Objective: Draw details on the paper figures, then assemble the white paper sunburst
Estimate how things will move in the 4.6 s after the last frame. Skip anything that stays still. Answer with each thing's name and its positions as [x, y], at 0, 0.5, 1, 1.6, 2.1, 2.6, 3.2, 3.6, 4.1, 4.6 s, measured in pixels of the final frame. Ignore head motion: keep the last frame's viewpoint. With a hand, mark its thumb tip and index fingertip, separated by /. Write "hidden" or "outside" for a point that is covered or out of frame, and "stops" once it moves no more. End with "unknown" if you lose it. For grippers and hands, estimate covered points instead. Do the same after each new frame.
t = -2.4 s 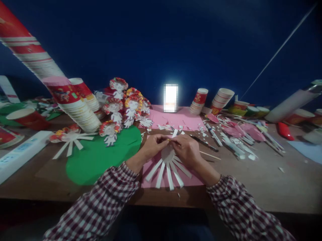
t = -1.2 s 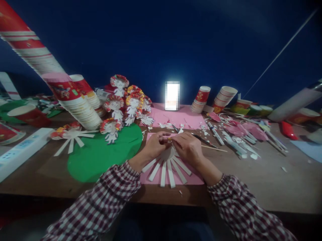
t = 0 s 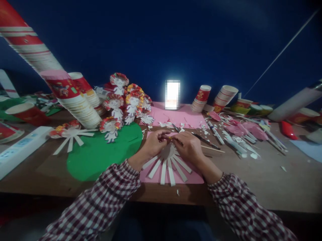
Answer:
left hand: [170, 141]/[171, 133] [170, 141]/[171, 134] [170, 141]/[172, 139] [170, 138]/[170, 143] [171, 139]/[172, 138] [171, 139]/[172, 137] [172, 140]/[171, 138] [172, 141]/[174, 138] [169, 142]/[172, 140] [171, 137]/[171, 142]

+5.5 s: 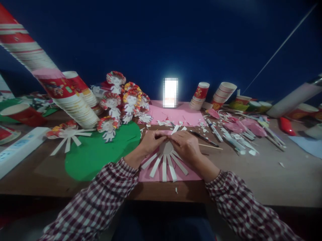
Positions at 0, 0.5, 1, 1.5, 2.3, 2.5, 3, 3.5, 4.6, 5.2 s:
white paper sunburst: [167, 149] [168, 148] [167, 148] [166, 147] [167, 146] [166, 145] [165, 144] [164, 141] stops
thin wooden stick: [195, 143] [197, 143] [196, 143] [196, 143] [194, 145] [193, 143] [196, 136] [195, 136] [197, 137] [197, 138]
left hand: [168, 137]/[170, 137] [168, 137]/[171, 137] [168, 136]/[168, 139] [168, 136]/[168, 140] [169, 138]/[170, 137] [167, 136]/[168, 136] [166, 136]/[167, 135] [164, 135]/[165, 133] stops
right hand: [171, 139]/[168, 139] [171, 138]/[169, 139] [172, 139]/[169, 138] [171, 138]/[169, 138] [172, 139]/[168, 138] [174, 136]/[171, 135] [184, 128]/[182, 128] [185, 131]/[184, 129] [181, 137]/[181, 138] [181, 137]/[180, 138]

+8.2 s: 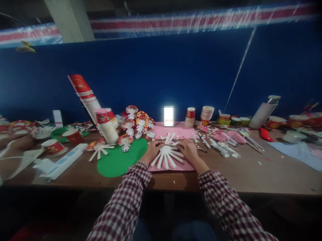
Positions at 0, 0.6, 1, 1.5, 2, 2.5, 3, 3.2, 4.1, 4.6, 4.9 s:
right hand: [177, 145]/[177, 147] [177, 145]/[176, 147] [177, 145]/[176, 147] [177, 145]/[176, 147] [177, 146]/[177, 147] [177, 145]/[176, 147] [177, 145]/[176, 147] [177, 145]/[176, 147] [180, 143]/[178, 145] [185, 138]/[183, 138] [181, 139]/[182, 139]

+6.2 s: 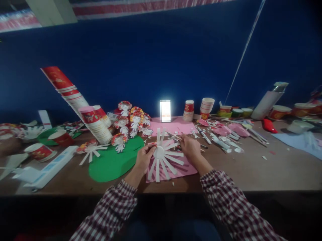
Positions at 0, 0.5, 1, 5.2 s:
white paper sunburst: [159, 153] [159, 150] [154, 149] [169, 158]
left hand: [156, 148]/[156, 145] [156, 144]/[155, 142] [150, 144]/[150, 141] [165, 138]/[166, 139]
right hand: [181, 140]/[180, 139] [176, 146]/[175, 135] [171, 148]/[173, 138] unknown

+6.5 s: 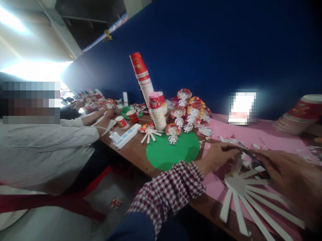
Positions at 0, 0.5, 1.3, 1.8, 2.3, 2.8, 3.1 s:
white paper sunburst: [235, 183] [237, 182] [240, 183] [242, 185] [243, 186] [244, 188] [246, 191]
thin wooden stick: [259, 155] [276, 158] [282, 159] [278, 156] [275, 155] [281, 162] [282, 164]
left hand: [240, 151]/[241, 148] [244, 152]/[242, 148] [246, 152]/[240, 150] [247, 152]/[239, 149] [247, 152]/[241, 150] [244, 154]/[242, 152] [247, 157]/[246, 154]

